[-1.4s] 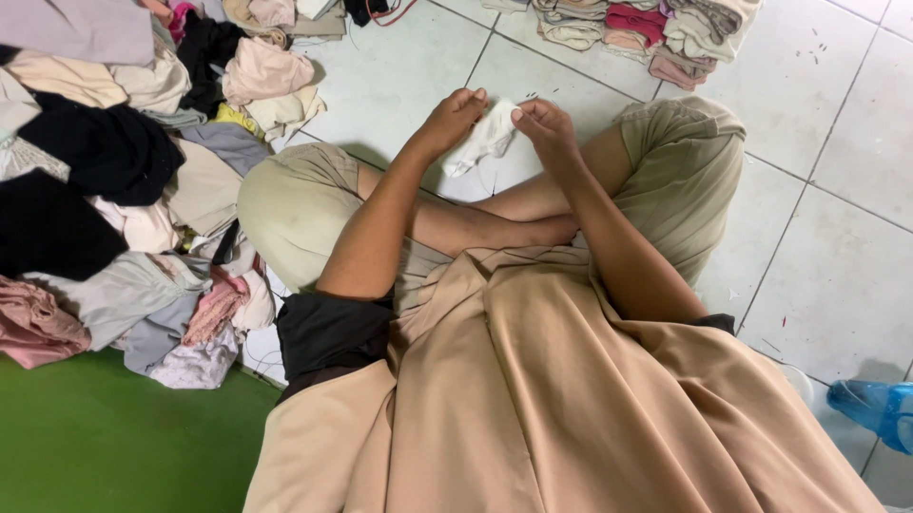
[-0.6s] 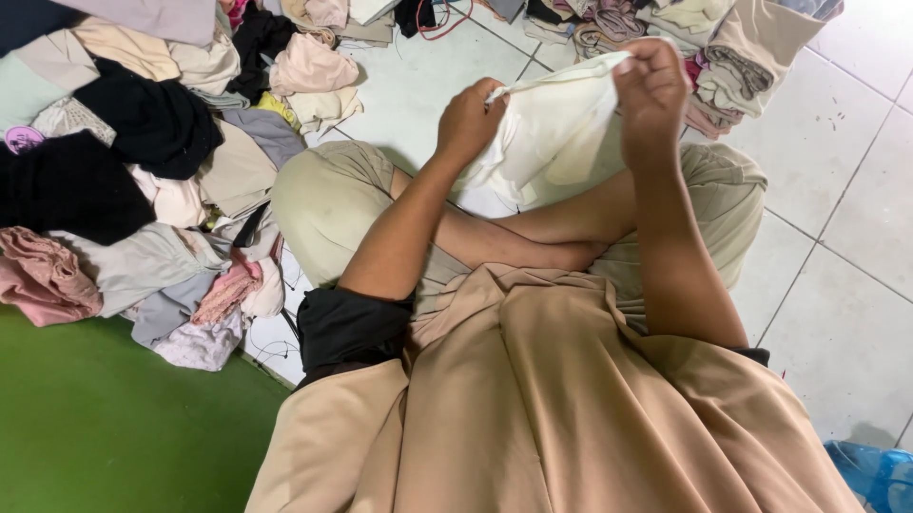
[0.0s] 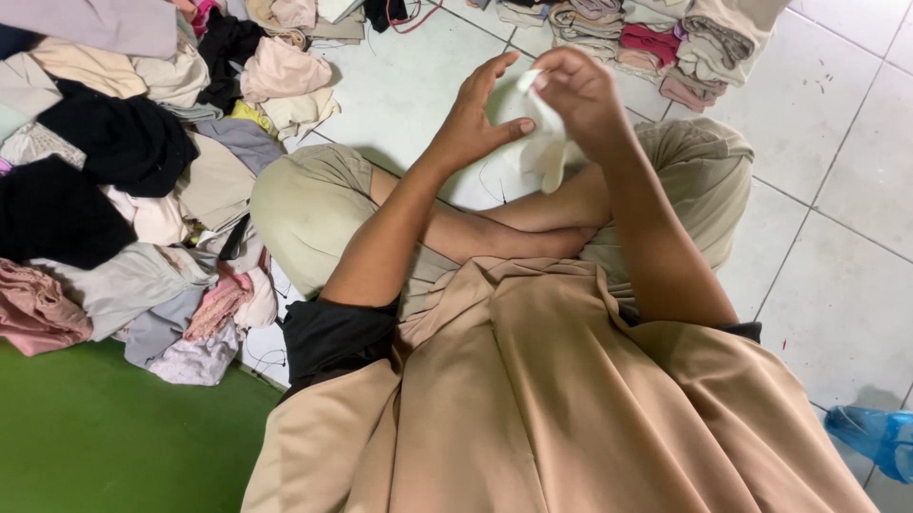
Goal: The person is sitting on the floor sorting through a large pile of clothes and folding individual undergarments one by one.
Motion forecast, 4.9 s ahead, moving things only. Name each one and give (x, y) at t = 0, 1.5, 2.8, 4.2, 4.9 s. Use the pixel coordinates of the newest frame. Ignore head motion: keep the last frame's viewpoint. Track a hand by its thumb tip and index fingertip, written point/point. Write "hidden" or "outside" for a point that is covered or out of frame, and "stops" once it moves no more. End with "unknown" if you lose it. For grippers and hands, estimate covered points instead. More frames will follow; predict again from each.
white cloth garment: (539, 128) (482, 128) (452, 97) (459, 80) (470, 112)
left hand: (532, 129)/(514, 56) (442, 73)/(441, 66) (419, 164)/(413, 160) (439, 96)/(435, 67) (457, 157)/(451, 124)
right hand: (536, 86)/(533, 78) (554, 119)/(556, 114) (537, 137)/(529, 133) (480, 93)/(485, 66) (522, 132)/(529, 112)

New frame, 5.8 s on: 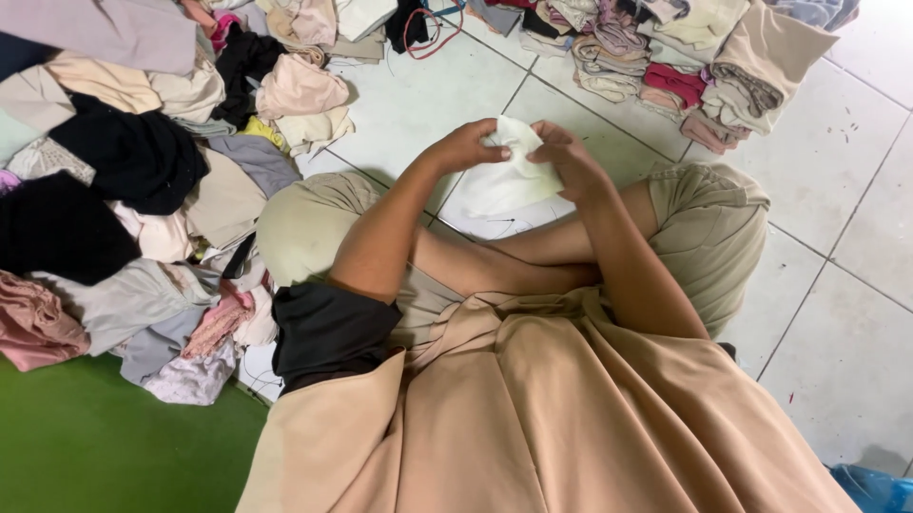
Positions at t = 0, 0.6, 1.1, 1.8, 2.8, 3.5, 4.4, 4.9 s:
white cloth garment: (511, 171) (526, 122) (517, 148) (501, 149) (491, 139) (488, 135) (508, 164) (508, 181)
left hand: (510, 155)/(508, 132) (498, 88)/(507, 100) (492, 86)/(490, 107) (468, 197)/(469, 189) (460, 145)/(458, 123) (468, 159)/(462, 120) (504, 155)/(508, 145) (497, 161)/(504, 150)
right hand: (531, 156)/(528, 135) (562, 116)/(556, 60) (572, 114)/(571, 93) (548, 204)/(541, 188) (500, 153)/(504, 120) (483, 170)/(493, 132) (509, 156)/(517, 129) (530, 176)/(529, 164)

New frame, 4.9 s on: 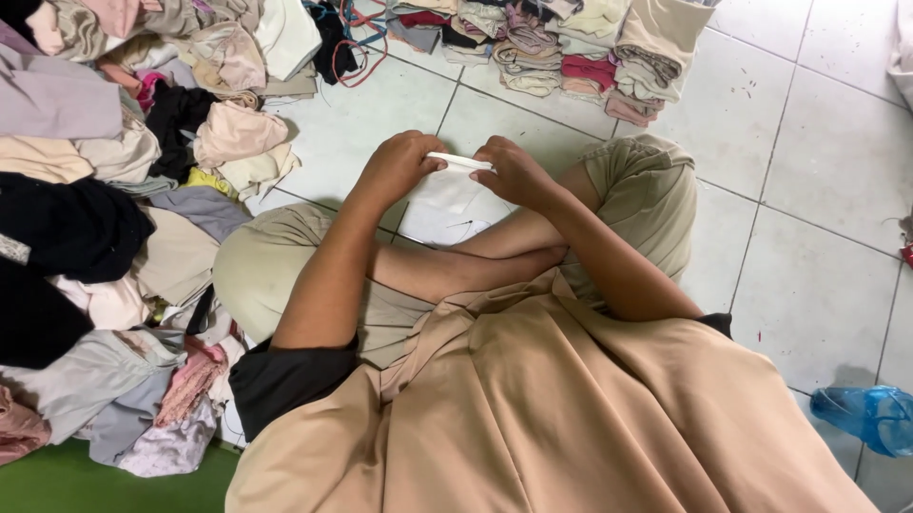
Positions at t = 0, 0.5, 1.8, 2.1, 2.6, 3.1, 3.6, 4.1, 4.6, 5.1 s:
white cloth garment: (454, 182) (457, 179) (454, 163) (447, 164) (447, 154) (431, 174) (448, 186) (573, 87) (669, 25) (647, 23)
left hand: (439, 166)/(443, 154) (431, 156)/(426, 152) (430, 151)/(415, 139) (427, 173)/(417, 140) (427, 166)/(409, 151) (434, 169)/(420, 171) (423, 153)/(420, 148) (421, 153)/(424, 146) (421, 174)/(424, 173) (378, 159)/(375, 158)
right hand: (474, 175)/(472, 163) (485, 155)/(482, 155) (472, 143)/(475, 144) (460, 136)/(460, 125) (435, 187)/(435, 148) (433, 209)/(435, 171) (458, 185)/(455, 174) (601, 87)/(599, 84) (643, 74)/(641, 39) (557, 119)/(550, 106)

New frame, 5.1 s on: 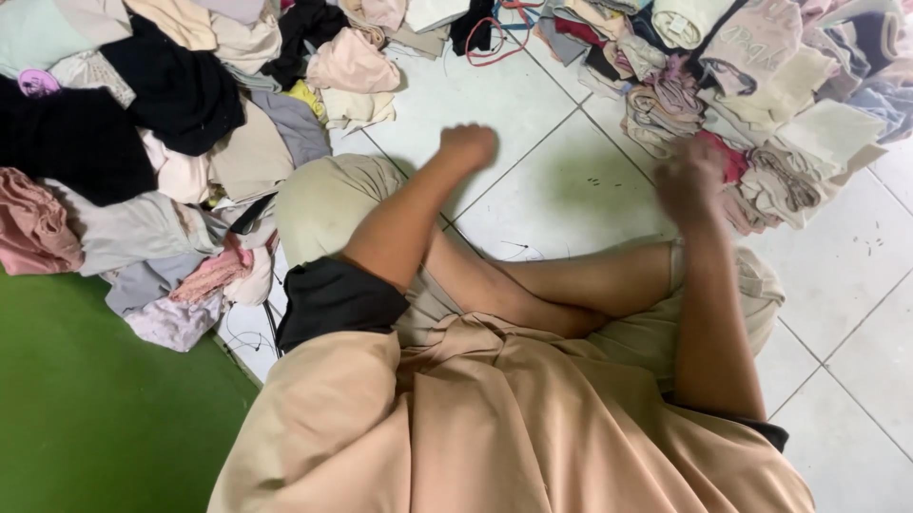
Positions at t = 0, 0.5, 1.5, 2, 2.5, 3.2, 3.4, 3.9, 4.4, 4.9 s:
cream underwear with pink trim: hidden outside outside outside (384, 6) (387, 16) (384, 18) (392, 13) outside (486, 131)
left hand: (487, 150)/(483, 147) (389, 56)/(390, 39) (393, 72)/(388, 44) (386, 38)/outside unknown
right hand: (676, 185)/(675, 170) (534, 214)/(545, 176) (522, 199)/(547, 164) (521, 198)/(547, 163) (527, 199)/(548, 164) (529, 198)/(548, 164) (529, 197)/(548, 163) (530, 198)/(548, 164) (536, 207)/(547, 177) (528, 186)/(539, 163)

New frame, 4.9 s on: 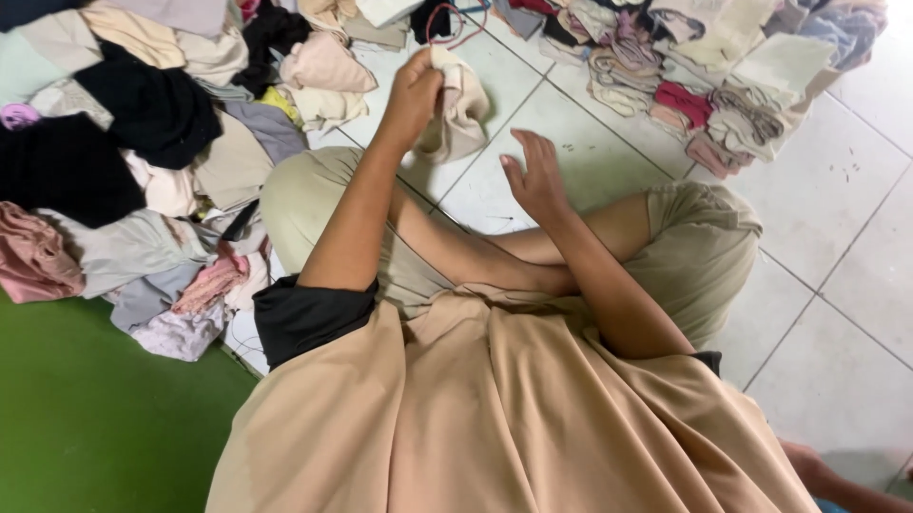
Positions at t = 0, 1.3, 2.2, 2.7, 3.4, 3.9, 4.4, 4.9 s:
cream underwear with pink trim: (454, 108) (534, 109) (514, 162) (524, 161) (514, 158) (501, 162) (494, 154) (492, 158)
left hand: (435, 78)/(452, 62) (441, 88)/(452, 76) (467, 196)/(460, 194) (484, 191)/(473, 187) (474, 192)/(472, 176) (479, 176)/(469, 174) (464, 181)/(459, 161) (460, 181)/(451, 151)
right hand: (504, 160)/(512, 134) (627, 109)/(645, 88) (580, 187)/(577, 184) (555, 209)/(550, 175) (537, 194)/(544, 180) (515, 125)/(506, 108) (501, 106)/(495, 102) (504, 151)/(500, 155)

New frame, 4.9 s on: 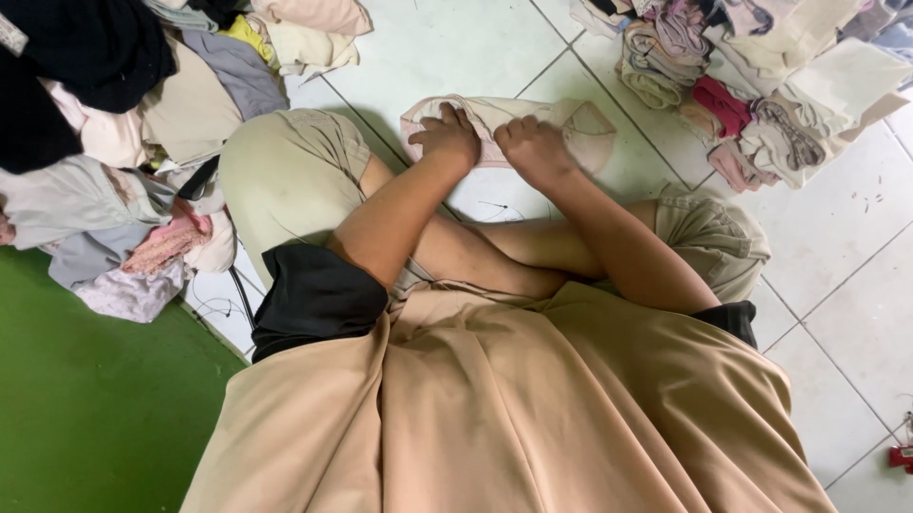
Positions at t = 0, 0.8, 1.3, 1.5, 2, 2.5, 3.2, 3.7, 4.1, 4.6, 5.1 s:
cream underwear with pink trim: (499, 131) (511, 134) (502, 127) (477, 119) (473, 116) (487, 116) (481, 126) (488, 121) (482, 119) (534, 94) (532, 109)
left hand: (459, 149)/(454, 112) (479, 149)/(484, 124) (481, 171)/(510, 144) (485, 174)/(509, 150) (496, 173)/(497, 162) (444, 132)/(411, 81) (494, 118)/(492, 90) (511, 154)/(509, 119) (515, 148)/(513, 129) (506, 118)/(502, 73) (530, 109)/(512, 112)
right hand: (515, 129)/(510, 134) (568, 128)/(571, 119) (576, 125)/(584, 114) (522, 122)/(536, 92) (501, 136)/(503, 108) (499, 153)/(494, 111) (475, 163)/(478, 121) (527, 124)/(539, 110) (532, 123)/(537, 111) (538, 95)/(532, 92) (550, 92)/(551, 84)

